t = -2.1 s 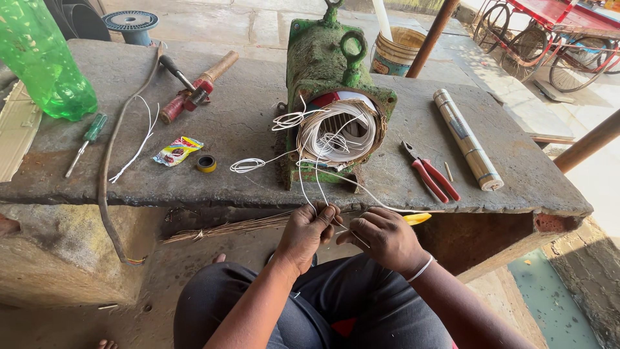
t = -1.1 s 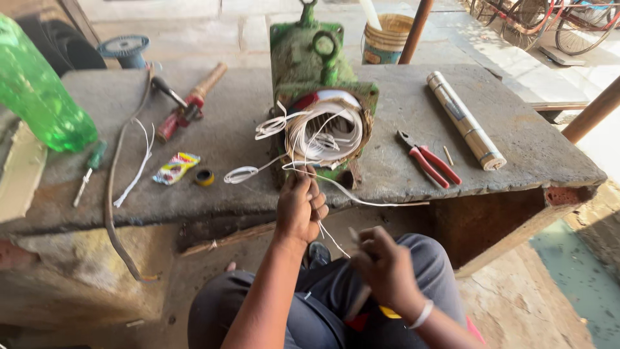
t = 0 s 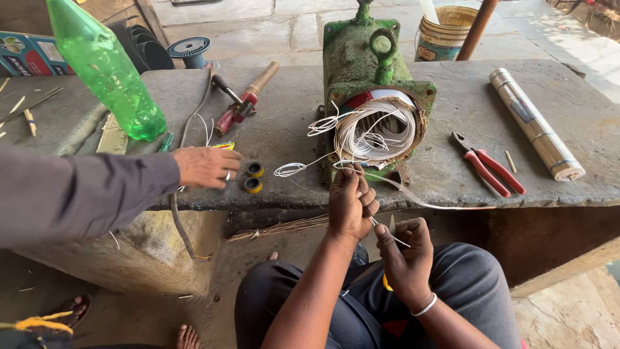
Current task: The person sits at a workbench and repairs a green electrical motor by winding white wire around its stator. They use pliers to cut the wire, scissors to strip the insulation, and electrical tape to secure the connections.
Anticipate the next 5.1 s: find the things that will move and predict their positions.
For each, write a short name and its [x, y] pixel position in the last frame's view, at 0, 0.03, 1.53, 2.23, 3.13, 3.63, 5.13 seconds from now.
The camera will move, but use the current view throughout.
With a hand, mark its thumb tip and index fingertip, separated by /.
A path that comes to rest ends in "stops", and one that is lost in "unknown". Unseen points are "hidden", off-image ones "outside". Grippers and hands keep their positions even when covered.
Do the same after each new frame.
yellow-handled scissors: [389, 269] [389, 268] [468, 195] [439, 186] [458, 300] [406, 294] [423, 287]
short white wire lead: [373, 222] [373, 221] [353, 191] [353, 193] [353, 193] [349, 191] [345, 184]
white wire lead: [395, 238] [395, 238] [368, 189] [369, 190] [363, 190] [360, 187] [358, 180]
left hand: [350, 166]/[359, 171] [350, 166]/[359, 171] [387, 209]/[386, 212] [386, 212]/[387, 212] [383, 204]/[379, 203] [381, 205]/[377, 204] [370, 192]/[373, 195]
right hand: [379, 230]/[395, 231] [379, 229]/[394, 231] [399, 241]/[411, 232] [391, 242]/[393, 233] [423, 240]/[433, 240] [401, 237]/[409, 232] [407, 245]/[406, 223]

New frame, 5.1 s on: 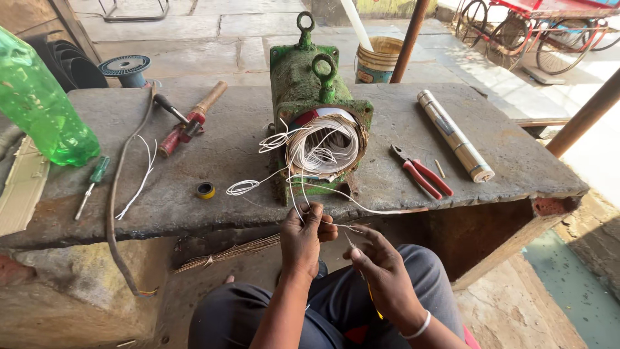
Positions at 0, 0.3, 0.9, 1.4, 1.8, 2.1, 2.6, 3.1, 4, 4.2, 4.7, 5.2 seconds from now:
yellow-handled scissors: [371, 291] [364, 279] [416, 279] [373, 297] [387, 292] [384, 292] [370, 292] [367, 293] [370, 305] [381, 268] [378, 242] [378, 232]
short white wire lead: [294, 200] [294, 198] [290, 198] [300, 204] [295, 201] [296, 208] [297, 211] [297, 211] [291, 203] [291, 204] [304, 198] [306, 184]
white wire lead: [305, 195] [306, 194] [298, 193] [317, 205] [316, 209] [314, 207] [314, 208] [315, 208] [323, 214] [316, 214] [309, 198] hidden
left hand: [317, 206]/[321, 208] [317, 205]/[320, 209] [306, 202]/[311, 204] [342, 223]/[337, 220] [328, 226]/[306, 197] [342, 234]/[351, 223] [342, 230]/[348, 222] [344, 231]/[347, 225] [297, 213]/[301, 209] [294, 215]/[298, 213] [310, 213]/[314, 211] [304, 181]/[312, 189]
right hand: [354, 252]/[352, 232] [348, 239]/[345, 219] [421, 219]/[416, 209] [364, 236]/[360, 225] [372, 233]/[368, 227] [366, 238]/[358, 227] [362, 232]/[354, 229] [361, 233]/[355, 232] [350, 253]/[344, 246] [321, 245]/[325, 238] [315, 231]/[323, 222] [310, 235]/[321, 226]

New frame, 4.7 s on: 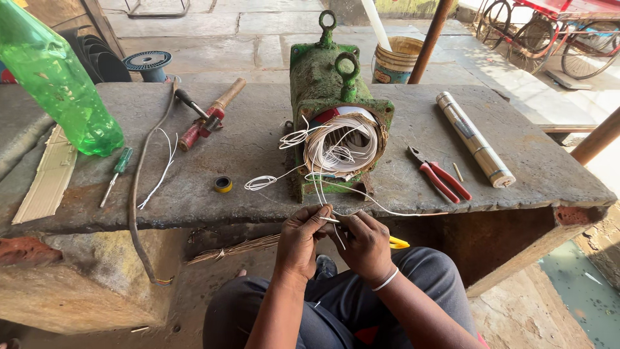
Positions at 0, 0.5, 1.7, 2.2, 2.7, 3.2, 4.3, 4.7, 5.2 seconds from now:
yellow-handled scissors: [392, 242] [393, 233] [341, 275] [371, 296] [364, 271] [356, 259] [362, 279] [332, 262] [362, 277]
short white wire lead: [319, 196] [321, 182] [331, 192] [320, 222] [338, 196] [335, 194] [329, 198] [310, 186] [294, 188]
white wire lead: [325, 196] hidden [376, 200] stops
long white wire lead: [376, 202] [376, 202] [376, 202] [376, 202] [376, 202] [376, 202] [376, 202] [376, 202] [287, 195]
left hand: [325, 211]/[329, 209] [319, 179]/[327, 187] [321, 183]/[328, 190] [312, 183]/[319, 192] [351, 200]/[338, 185] [352, 196]/[337, 186] [326, 190]/[330, 189] [321, 192]/[325, 192] [307, 183]/[310, 183]
right hand: [329, 229]/[337, 221] [325, 232]/[335, 224] [332, 220]/[341, 224] [361, 262]/[363, 261] [369, 240]/[369, 219] [368, 215]/[359, 198] [362, 224]/[360, 217] [341, 203]/[339, 201] [364, 225]/[366, 226]

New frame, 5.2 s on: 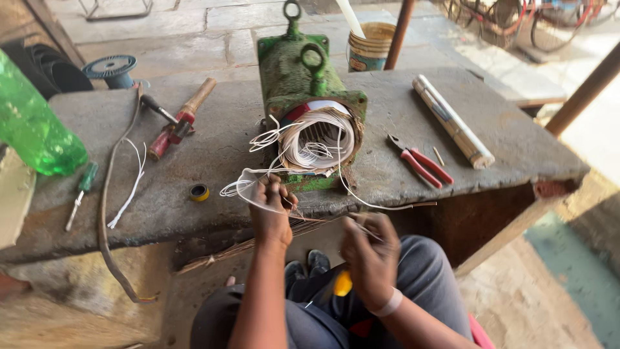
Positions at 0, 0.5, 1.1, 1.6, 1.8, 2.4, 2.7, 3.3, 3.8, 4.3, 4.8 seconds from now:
yellow-handled scissors: [346, 274] [337, 261] [358, 216] [365, 223] [368, 257] [352, 289] [353, 282] [347, 288] [342, 284] [317, 256] [310, 257]
short white wire lead: [271, 189] [292, 187] [284, 187] [288, 191] [284, 210] [297, 207] [291, 206] [293, 207] [295, 208] [294, 186] [291, 186]
long white wire lead: [254, 202] [345, 206] stops
left hand: [283, 182]/[287, 182] [302, 191]/[302, 184] [292, 191]/[294, 179] [290, 192]/[296, 184] [284, 189]/[290, 181] [310, 222]/[306, 201] [300, 222]/[304, 205] [299, 222]/[302, 209] [294, 211]/[295, 203] [311, 199]/[306, 187] [310, 199]/[310, 195]
right hand: [343, 221]/[346, 221] [316, 215]/[324, 205] [296, 224]/[305, 212] [299, 237]/[307, 232] [313, 284]/[323, 276] [325, 232]/[327, 240] [324, 224]/[324, 233] [315, 233]/[315, 243] [325, 225]/[318, 224] [322, 204]/[323, 195] [322, 196]/[323, 202]

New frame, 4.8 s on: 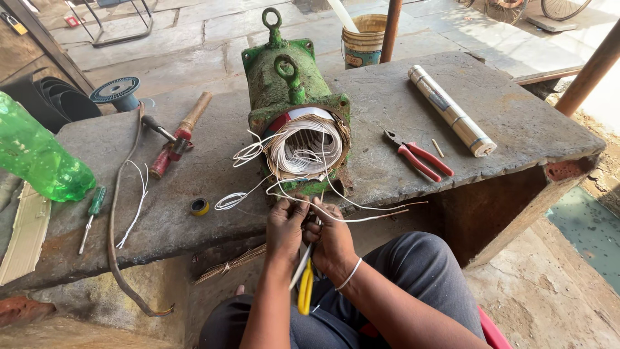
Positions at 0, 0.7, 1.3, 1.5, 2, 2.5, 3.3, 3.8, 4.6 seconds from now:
yellow-handled scissors: [308, 264] [358, 291] [343, 280] [342, 282] [394, 241] [391, 178] stops
short white wire lead: [286, 193] [282, 207] [281, 206] [283, 209] [283, 209] [283, 209] [281, 199] [284, 200] [275, 202]
long white wire lead: [335, 218] [335, 218] [335, 218] [335, 218] [335, 218] [335, 218] [309, 207] [331, 201] [281, 204]
left hand: [307, 204]/[307, 200] [300, 221]/[290, 194] [302, 220]/[279, 190] [265, 210]/[253, 195] [263, 209]/[268, 205] [281, 209]/[268, 194] [288, 205]/[279, 188] [291, 204]/[292, 196] [282, 209]/[284, 199]
right hand: [318, 201]/[319, 206] [339, 231]/[334, 233] [319, 221]/[325, 231] [320, 224]/[324, 233] [408, 189]/[404, 191] [434, 161]/[424, 153] [301, 210]/[296, 210] [330, 213]/[318, 224] [298, 251]/[275, 255]

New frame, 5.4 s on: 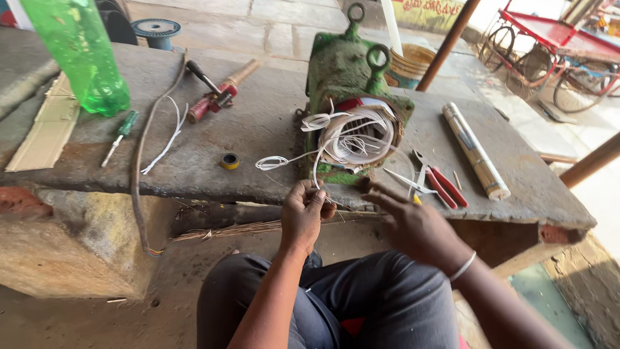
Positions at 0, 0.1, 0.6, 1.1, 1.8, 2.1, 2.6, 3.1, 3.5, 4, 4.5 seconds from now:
short white wire lead: [316, 181] [318, 183] [316, 183] [313, 184] [316, 185] [315, 185] [322, 180] [318, 167] stops
long white wire lead: [321, 186] [323, 188] [320, 187] [317, 188] [321, 189] [322, 189] [335, 189] [327, 169] stops
left hand: [322, 190]/[323, 184] [326, 194]/[326, 185] [324, 195]/[321, 183] [319, 195]/[319, 181] [329, 198]/[324, 189] [338, 203]/[327, 196] [336, 200]/[337, 198] [351, 188]/[357, 187] [358, 190]/[359, 186] [353, 191]/[361, 184] [347, 191]/[357, 185]
right hand: [391, 226]/[371, 200] [372, 240]/[360, 209] [391, 246]/[388, 231] [346, 222]/[339, 225] [348, 215]/[348, 223] [349, 214]/[349, 216] [368, 206]/[364, 205] [378, 191]/[370, 187] stops

